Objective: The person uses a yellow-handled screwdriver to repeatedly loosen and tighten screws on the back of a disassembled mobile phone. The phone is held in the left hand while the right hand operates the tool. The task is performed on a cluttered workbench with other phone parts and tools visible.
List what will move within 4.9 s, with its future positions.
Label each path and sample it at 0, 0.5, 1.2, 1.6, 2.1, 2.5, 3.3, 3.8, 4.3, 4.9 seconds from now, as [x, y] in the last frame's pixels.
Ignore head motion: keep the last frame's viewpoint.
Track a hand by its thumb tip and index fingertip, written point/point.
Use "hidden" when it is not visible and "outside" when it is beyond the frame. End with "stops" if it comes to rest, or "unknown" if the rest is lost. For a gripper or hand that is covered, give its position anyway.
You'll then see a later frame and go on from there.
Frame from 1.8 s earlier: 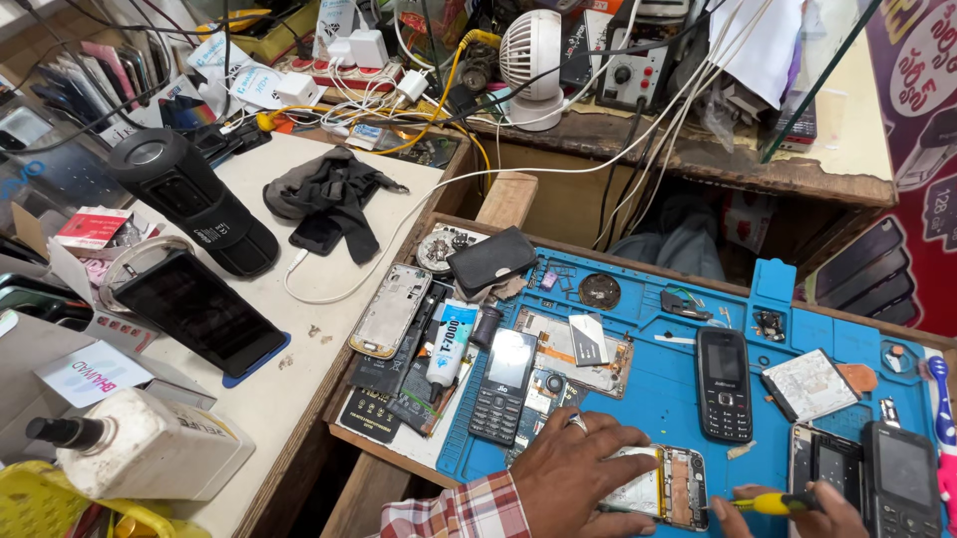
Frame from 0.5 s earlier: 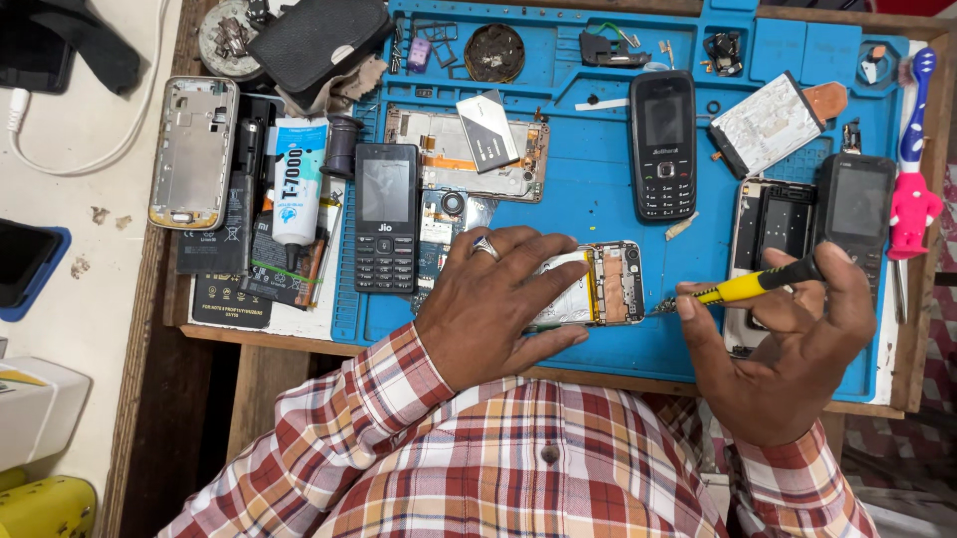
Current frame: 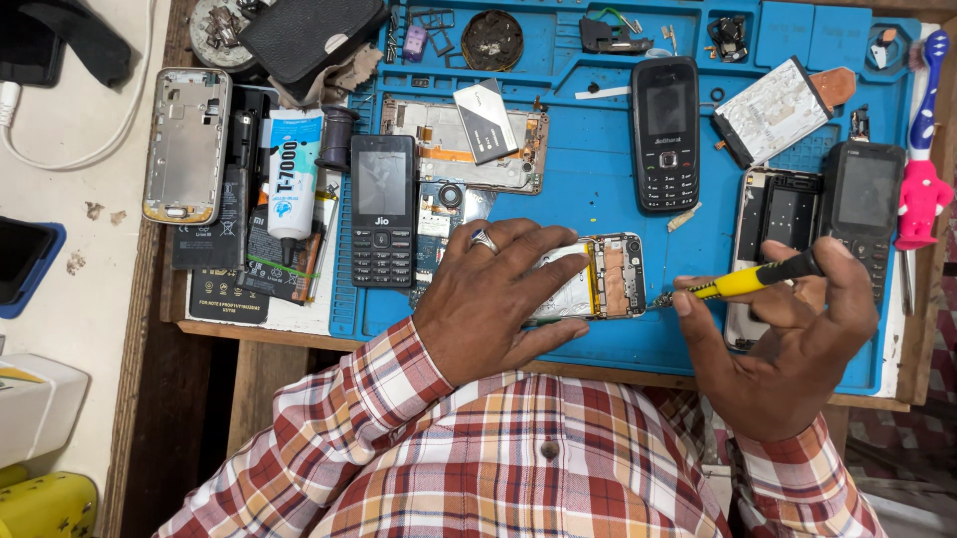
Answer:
yellow and black screwdriver: [739, 281] [744, 279] [740, 283] [728, 289] [718, 290] [726, 289] [733, 291] [715, 303] [711, 309] [716, 301]
right hand: [691, 300]/[819, 256] [695, 296]/[782, 252] [693, 300]/[785, 257] [674, 295]/[794, 255] [681, 309]/[776, 249] [692, 305]/[796, 250] [673, 311]/[792, 262] [678, 313]/[762, 272] [673, 317]/[722, 291] [678, 316]/[766, 272]

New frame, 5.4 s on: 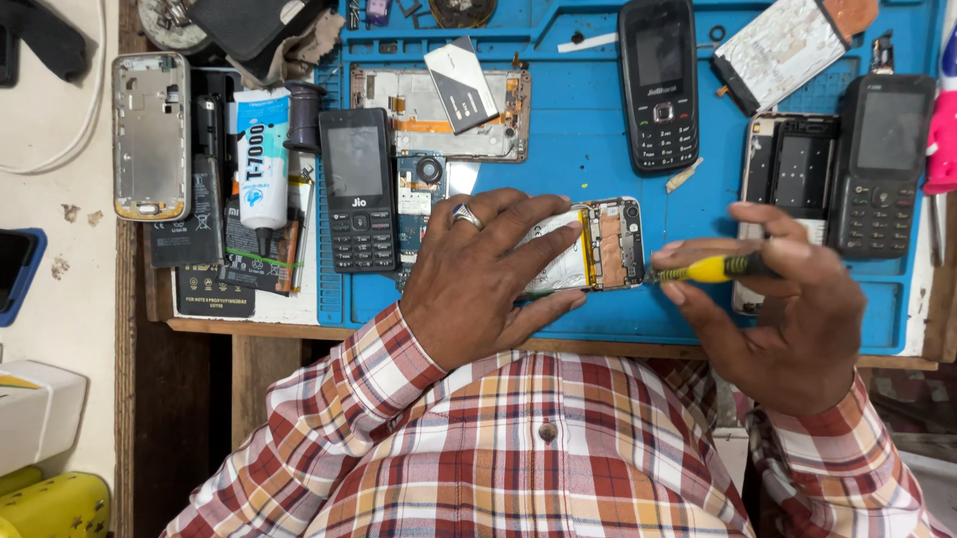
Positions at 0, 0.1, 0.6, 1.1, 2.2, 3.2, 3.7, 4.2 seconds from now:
yellow and black screwdriver: [709, 269] [724, 264] [684, 279] [716, 298] [722, 250] [744, 246] stops
opened smartphone with silver battery and copper shield: [568, 250] [570, 253] [556, 301] [564, 302] [562, 256] stops
left hand: [578, 304]/[572, 232] [575, 302]/[569, 232] [572, 347]/[564, 265] [575, 347]/[569, 262] [577, 304]/[569, 223] stops
right hand: [679, 287]/[766, 227] [679, 284]/[780, 223] [653, 297]/[725, 249] [672, 312]/[770, 266] [674, 272]/[788, 199] [692, 266]/[829, 205] [691, 262]/[822, 207] [692, 265]/[818, 205]

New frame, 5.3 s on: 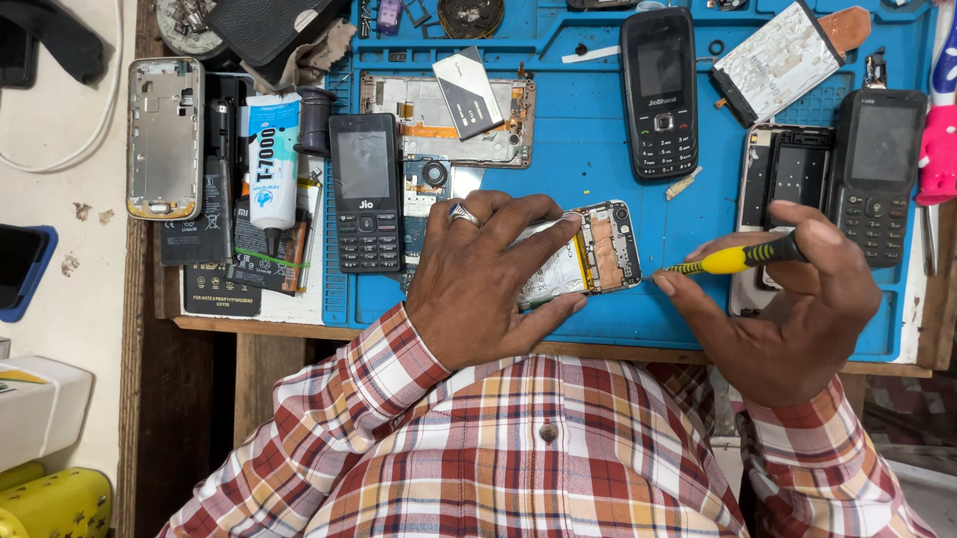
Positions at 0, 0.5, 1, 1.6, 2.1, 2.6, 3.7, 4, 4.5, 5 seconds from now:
yellow and black screwdriver: [725, 262] [726, 254] [720, 261] [736, 254] [731, 253] [725, 258] [729, 253] [730, 249] stops
right hand: [673, 272]/[805, 226] [679, 272]/[793, 218] [680, 276]/[790, 226] [689, 269]/[815, 221] [685, 273]/[808, 217] [677, 273]/[798, 230] [677, 270]/[805, 215] [682, 269]/[806, 208] [693, 272]/[801, 208] [689, 271]/[795, 207]

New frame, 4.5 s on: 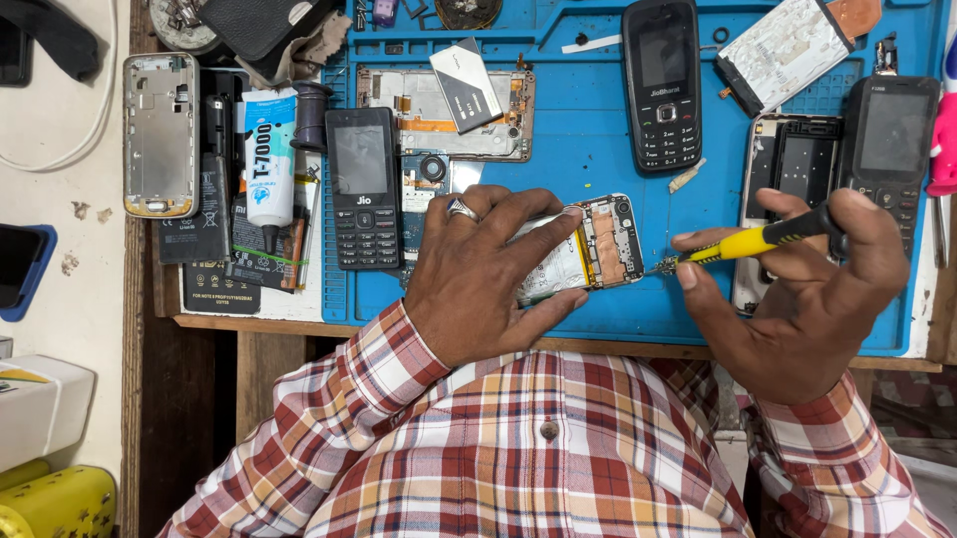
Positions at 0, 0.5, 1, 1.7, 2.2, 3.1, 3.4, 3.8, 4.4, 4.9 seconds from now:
right hand: [696, 267]/[807, 201] [692, 266]/[801, 200] [676, 267]/[801, 220] [677, 266]/[813, 216] [702, 270]/[838, 210] [693, 263]/[826, 203] [698, 269]/[833, 208] [695, 270]/[826, 207] [679, 274]/[802, 217] [683, 273]/[814, 219]

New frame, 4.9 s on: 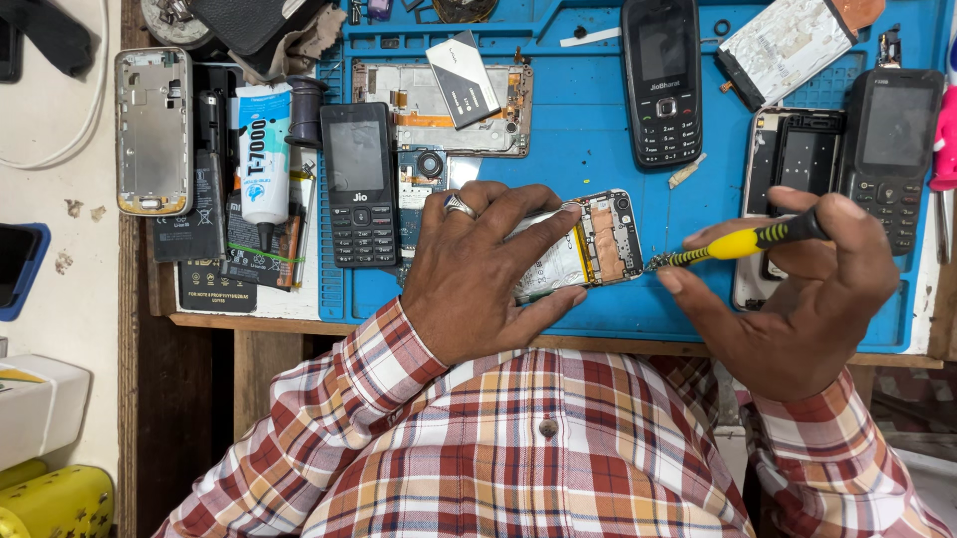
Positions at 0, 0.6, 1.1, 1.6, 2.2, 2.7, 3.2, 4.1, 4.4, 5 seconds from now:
yellow and black screwdriver: [734, 245] [760, 237] [763, 244] [729, 244] [717, 247] [778, 207] [797, 211] [713, 241] [708, 246] [775, 229]
left hand: [578, 299]/[570, 217] [578, 298]/[569, 217] [600, 339]/[597, 280] [587, 330]/[582, 306] [590, 345]/[582, 303] [576, 311]/[571, 267] [580, 311]/[575, 261] [584, 336]/[585, 313] [586, 338]/[585, 315] [575, 255]/[561, 243]
right hand: [683, 268]/[817, 213] [706, 261]/[743, 218] [697, 277]/[807, 232] [675, 279]/[826, 206] [661, 280]/[803, 204] [726, 241]/[878, 183] [740, 245]/[873, 181] [672, 277]/[801, 191] [662, 278]/[777, 183] [700, 253]/[725, 235]

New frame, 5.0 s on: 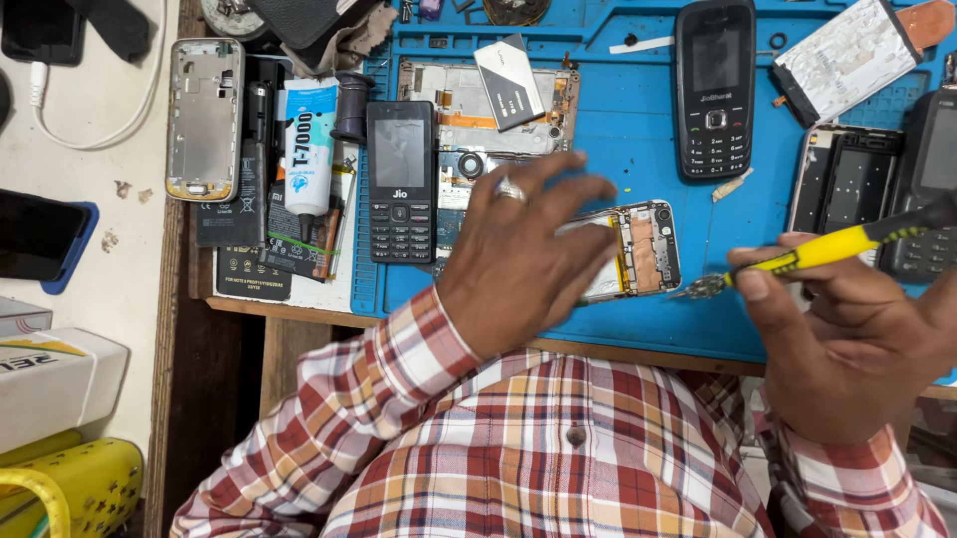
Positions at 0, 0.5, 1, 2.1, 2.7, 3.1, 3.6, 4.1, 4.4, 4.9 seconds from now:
yellow and black screwdriver: [827, 248] [915, 239] [904, 236] [794, 251] [788, 250] [756, 267] [750, 267] [759, 256] [747, 260] [754, 253]
left hand: [614, 260]/[600, 248] [666, 200]/[659, 180] [623, 242]/[600, 202] [603, 316]/[598, 225] stops
right hand: [744, 267]/[772, 251] [824, 257]/[831, 257] [813, 259]/[817, 259] [731, 268]/[884, 222] [732, 273]/[842, 225] [707, 275]/[839, 242] [702, 277]/[835, 241] [704, 263]/[848, 229] [710, 276]/[837, 239] [708, 267]/[841, 215]

